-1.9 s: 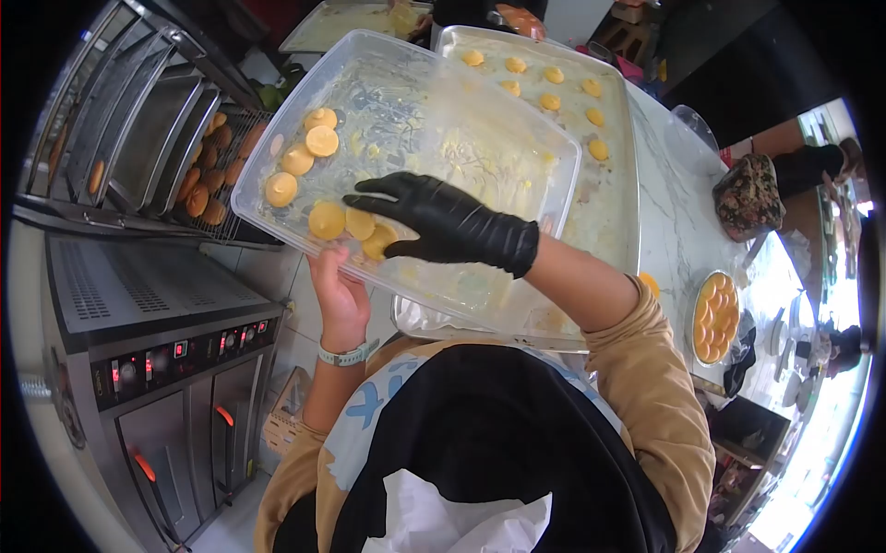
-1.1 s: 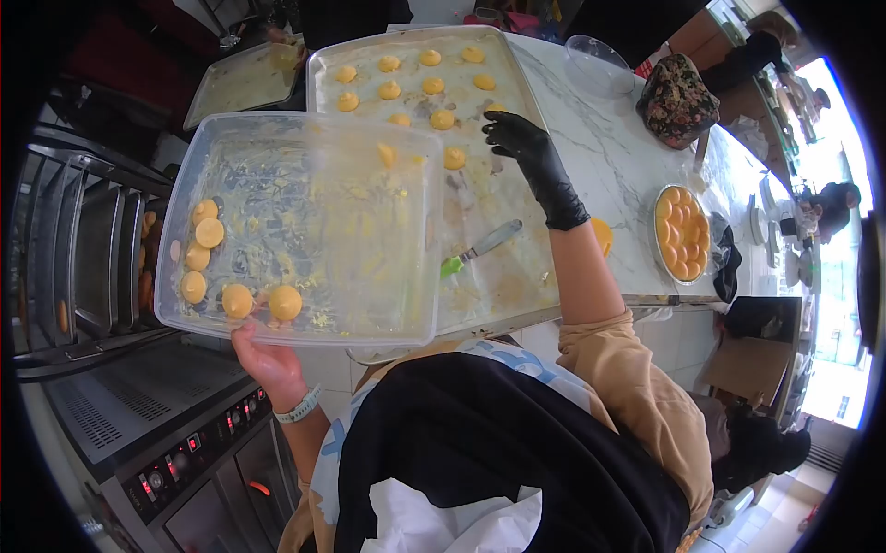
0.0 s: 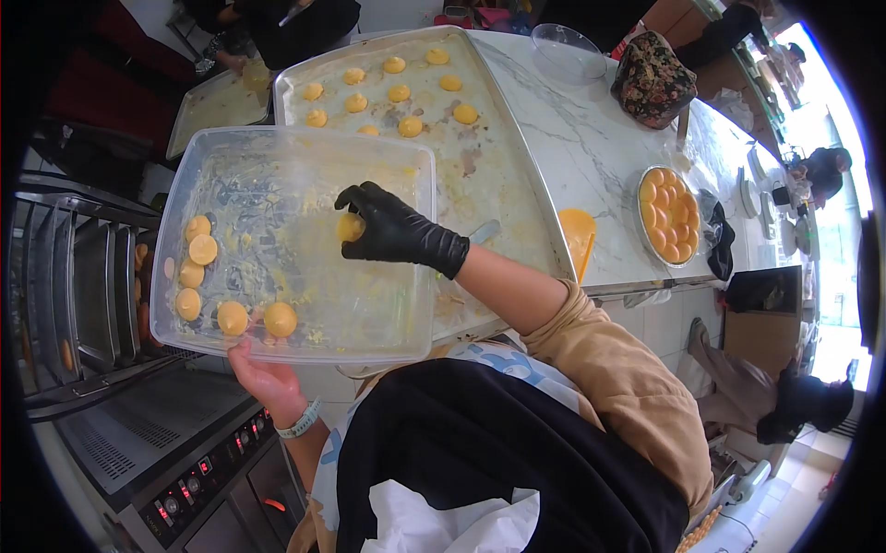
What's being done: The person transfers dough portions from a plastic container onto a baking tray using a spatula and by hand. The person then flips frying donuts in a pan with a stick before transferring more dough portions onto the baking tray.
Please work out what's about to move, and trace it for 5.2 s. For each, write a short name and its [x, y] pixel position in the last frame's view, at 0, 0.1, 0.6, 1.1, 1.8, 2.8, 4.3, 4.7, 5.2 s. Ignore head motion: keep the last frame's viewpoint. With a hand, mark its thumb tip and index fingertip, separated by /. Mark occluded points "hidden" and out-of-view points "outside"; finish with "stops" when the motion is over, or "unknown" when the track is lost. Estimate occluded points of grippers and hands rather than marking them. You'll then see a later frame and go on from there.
clear plastic container: [296, 245] [295, 245] [267, 255] [273, 284] [277, 290] [213, 352] [198, 345] [216, 339] [256, 302]
yellow dough portion: [350, 227] [352, 212] [494, 143] [481, 148] stops
yellow dough portion: [280, 319] [279, 320] [255, 339] [272, 355] [283, 347] [336, 241] stops
yellow dough portion: [202, 249] [202, 250] [186, 285] [188, 311] [199, 301] [159, 382] [352, 278] [347, 287] [347, 287]
yellow dough portion: [198, 227] [198, 228] [182, 265] [181, 293] [191, 279] [152, 367] [141, 375] [147, 351] [185, 266]
yellow dough portion: [192, 274] [191, 274] [184, 307] [185, 335] [190, 326] [161, 402] [153, 400] [159, 382] [185, 317]
yellow dough portion: [231, 318] [231, 318] [221, 341] [230, 366] [235, 364] [196, 423] [185, 420] [193, 409] [222, 363]
yellow dough portion: [188, 304] [188, 304] [185, 334] [190, 363] [191, 354] [168, 423] [161, 422] [164, 406] [181, 347]
left hand: [237, 341]/[237, 314] [235, 342]/[235, 312] [216, 364]/[216, 336] [234, 391]/[234, 360] [247, 387]/[244, 358] [199, 441]/[195, 414] [188, 435]/[188, 411] [200, 426]/[197, 398] [240, 391]/[226, 354]
right hand: [347, 248]/[344, 210] [350, 231]/[345, 195] [493, 150]/[501, 121] [385, 192]/[366, 160] [291, 359]/[259, 340] [322, 245]/[318, 207] [359, 290]/[347, 263] [348, 269]/[339, 237] [194, 290]/[178, 255]

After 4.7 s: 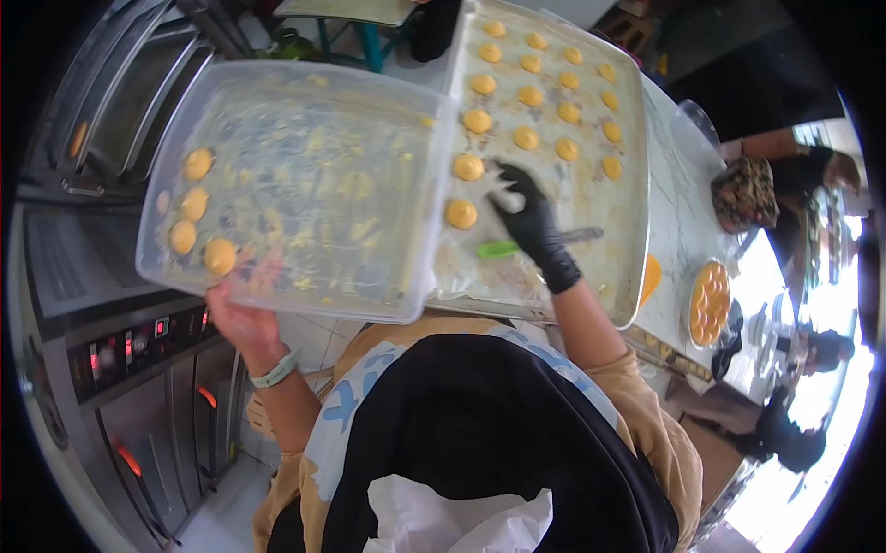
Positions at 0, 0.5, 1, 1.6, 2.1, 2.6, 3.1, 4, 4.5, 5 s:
clear plastic container: [298, 189] [407, 172] [413, 178] [275, 181] [284, 183] [290, 181] [290, 181] [433, 163] [386, 162] [295, 160]
green-handled spatula: [533, 243] [533, 243] [533, 243] [533, 243] [533, 243] [528, 242] [678, 235] [672, 260] stops
yellow dough portion: [197, 163] [324, 92] [346, 127] [471, 254] [459, 261] stops
yellow dough portion: [194, 203] [305, 139] [333, 171] [211, 224] [220, 225] [222, 222] [222, 220] [355, 183] [543, 116] [530, 188]
yellow dough portion: [219, 256] [315, 215] [317, 213] [206, 263] [213, 263] [217, 264] [215, 262] [322, 204] [281, 200] [216, 239]
yellow dough portion: [183, 236] [274, 169] [288, 191] [182, 264] [189, 262] [191, 260] [189, 259] [293, 179] [253, 180] [191, 233]
left hand: [221, 280]/[227, 246] [325, 257]/[319, 210] [325, 250]/[321, 207] [206, 278]/[204, 251] [210, 279]/[212, 253] [211, 280]/[209, 246] [208, 279]/[209, 248] [318, 240]/[328, 202] [272, 231]/[281, 195] [210, 255]/[211, 227]
right hand: [491, 198]/[500, 165] [327, 119]/[331, 73] [349, 151]/[344, 111] [473, 265]/[469, 239] [465, 283]/[462, 247] [528, 247]/[531, 221] [671, 227]/[677, 222] [367, 197]/[339, 161] [551, 112]/[521, 95] [527, 206]/[542, 168]

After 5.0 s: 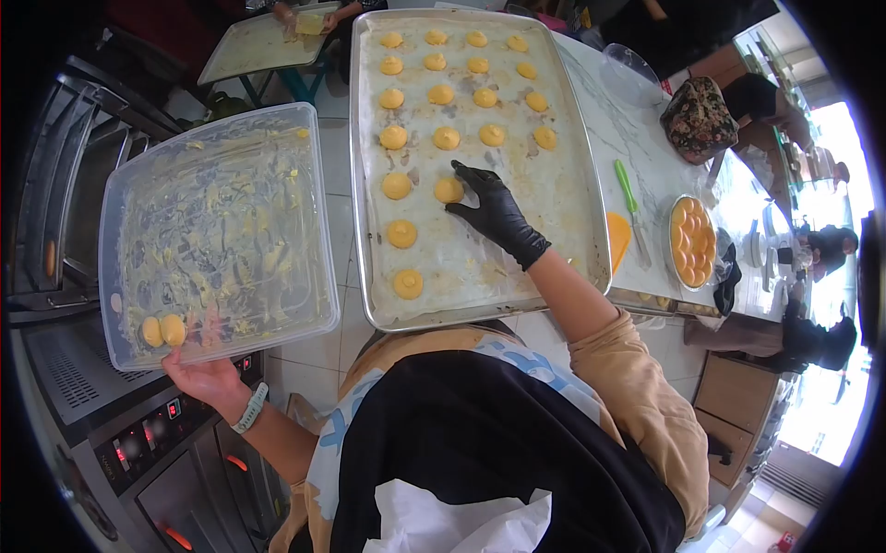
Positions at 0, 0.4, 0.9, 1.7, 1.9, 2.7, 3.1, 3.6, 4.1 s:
clear plastic container: [219, 238] [229, 236] [316, 208] [274, 221] [227, 236] [323, 203] [376, 202] [300, 209] [210, 242]
yellow dough portion: [173, 330] [177, 324] [239, 257] [400, 161] [462, 214] hidden hidden [453, 226] [453, 226]
yellow dough portion: [152, 330] [155, 324] [207, 243] [170, 286] [152, 329] [203, 250] [259, 220] [418, 176] [465, 282]
left hand: [172, 346]/[169, 319] [175, 344]/[177, 312] [240, 296]/[241, 256] [197, 319]/[200, 285] [173, 341]/[176, 311] [242, 291]/[238, 249] [296, 272]/[290, 232] [208, 294]/[216, 259] [166, 351]/[164, 327]
right hand: [453, 208]/[456, 164] [446, 205]/[452, 157] [291, 275]/[256, 233] [390, 196]/[381, 141] [453, 231]/[451, 200] [340, 243]/[317, 192] [273, 234]/[246, 213] [412, 218]/[399, 161] [463, 298]/[458, 262]

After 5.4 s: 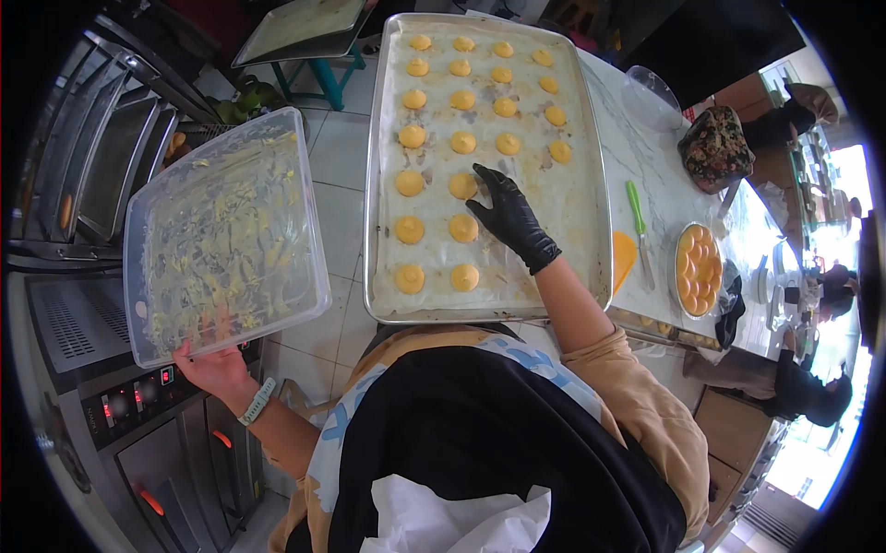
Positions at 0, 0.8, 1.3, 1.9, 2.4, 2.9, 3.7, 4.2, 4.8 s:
clear plastic container: [224, 238] [299, 194] [332, 167] [484, 201] [625, 255] [636, 258] [645, 237] [637, 230] [628, 218]
left hand: [183, 339]/[184, 317] [238, 274]/[238, 244] [325, 296]/[342, 248] [381, 258]/[348, 187] [426, 315]/[417, 260] [362, 349]/[354, 274] [77, 225]/[63, 229] [390, 237]/[355, 202] [393, 246]/[368, 216]
right hand: [471, 202]/[478, 168] [449, 237]/[441, 205] [421, 260]/[430, 218] [507, 343]/[504, 314] [628, 390]/[623, 364] [649, 334]/[633, 316] [641, 310]/[627, 286] [635, 307]/[621, 285] [628, 307]/[618, 289]

